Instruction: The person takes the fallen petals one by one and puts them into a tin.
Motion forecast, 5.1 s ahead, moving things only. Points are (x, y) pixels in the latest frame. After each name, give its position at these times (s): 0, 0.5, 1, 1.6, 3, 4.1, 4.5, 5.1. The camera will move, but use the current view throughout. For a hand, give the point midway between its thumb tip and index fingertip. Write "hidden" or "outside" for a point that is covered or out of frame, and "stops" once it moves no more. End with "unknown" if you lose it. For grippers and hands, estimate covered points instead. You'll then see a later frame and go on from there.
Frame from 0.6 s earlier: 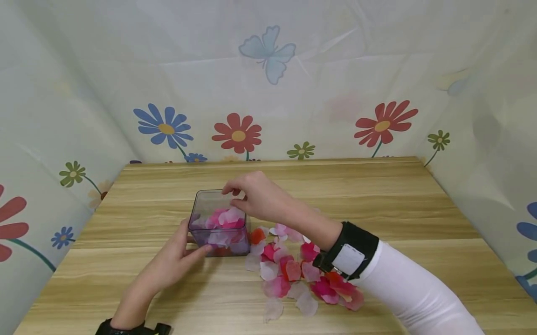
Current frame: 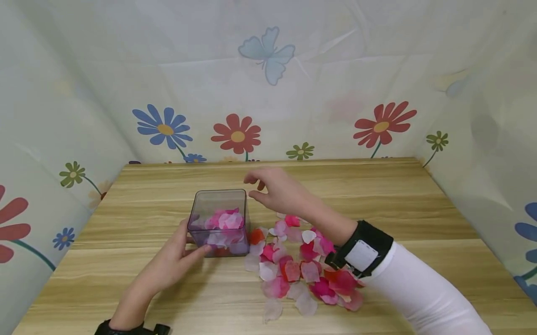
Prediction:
bunch of magenta and pale pink petals: (287, 224) (287, 224) (287, 224) (282, 227) (282, 225) (283, 219) (282, 214) (276, 206)
right hand: (252, 191) (271, 207) (281, 217) (285, 221) (291, 224) (288, 216) (286, 212) (280, 207)

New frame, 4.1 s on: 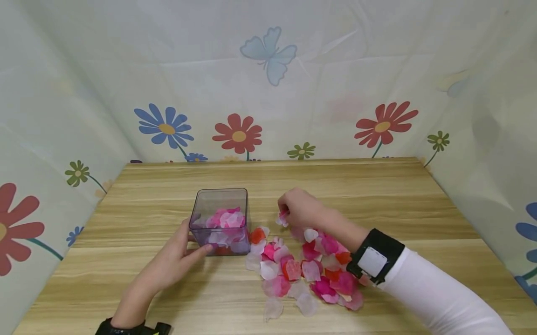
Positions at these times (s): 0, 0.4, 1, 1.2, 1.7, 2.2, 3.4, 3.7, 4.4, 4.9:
bunch of magenta and pale pink petals: (284, 219) (283, 213) (277, 205) (274, 202) (263, 192) (244, 190) (227, 206) (224, 213) stops
right hand: (289, 216) (287, 212) (281, 206) (278, 203) (267, 194) (249, 191) (232, 204) (231, 203) (259, 193) (284, 212)

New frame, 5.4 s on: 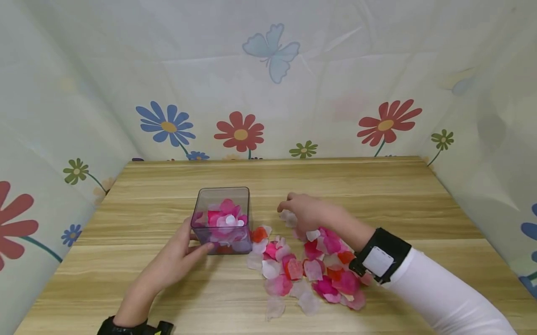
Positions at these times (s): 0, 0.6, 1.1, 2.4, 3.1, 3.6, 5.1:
bunch of white and pale pink petals: (294, 221) (293, 222) (293, 223) (297, 222) (295, 214) (290, 207) (256, 192)
right hand: (291, 224) (293, 224) (294, 225) (296, 220) (291, 210) (285, 203) (255, 189)

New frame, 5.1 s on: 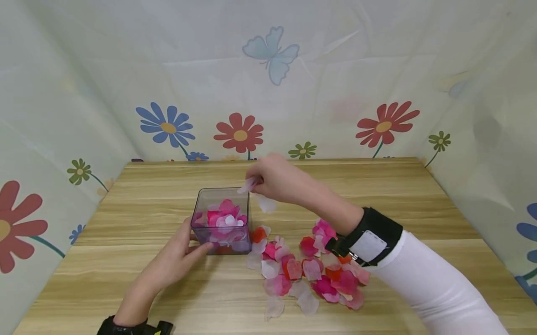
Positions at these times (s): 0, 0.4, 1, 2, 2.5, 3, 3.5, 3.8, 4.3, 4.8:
bunch of white and pale pink petals: (256, 193) (242, 190) (224, 196) (220, 214) stops
right hand: (254, 190) (242, 187) (228, 196) (227, 201) (243, 187) (259, 195) (264, 224) (261, 232) (261, 239) (263, 241)

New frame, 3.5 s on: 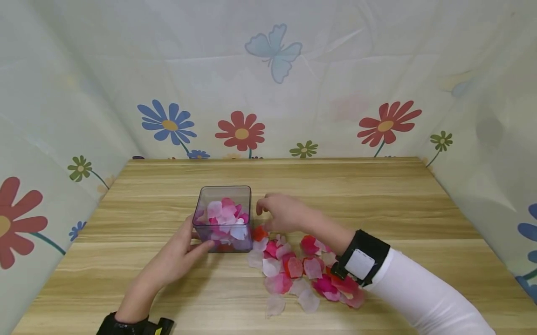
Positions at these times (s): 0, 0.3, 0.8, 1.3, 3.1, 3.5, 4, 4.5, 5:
bunch of red and white petals: (260, 234) (260, 234) (260, 233) (261, 231) (269, 223) (271, 208) (263, 194) (247, 194) (235, 203)
right hand: (265, 222) (263, 231) (262, 237) (264, 239) (270, 228) (271, 214) (261, 200) (247, 200) (238, 207)

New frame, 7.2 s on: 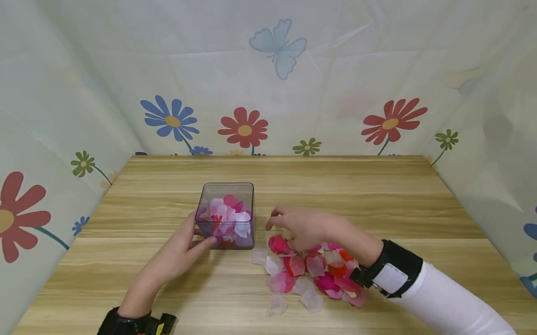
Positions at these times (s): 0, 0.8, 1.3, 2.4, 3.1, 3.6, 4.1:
bunch of deep pink petals: (279, 245) (280, 247) (279, 247) (283, 237) (281, 230) (277, 220) (268, 204)
right hand: (283, 237) (284, 256) (284, 254) (283, 242) (281, 233) (278, 221) (271, 203)

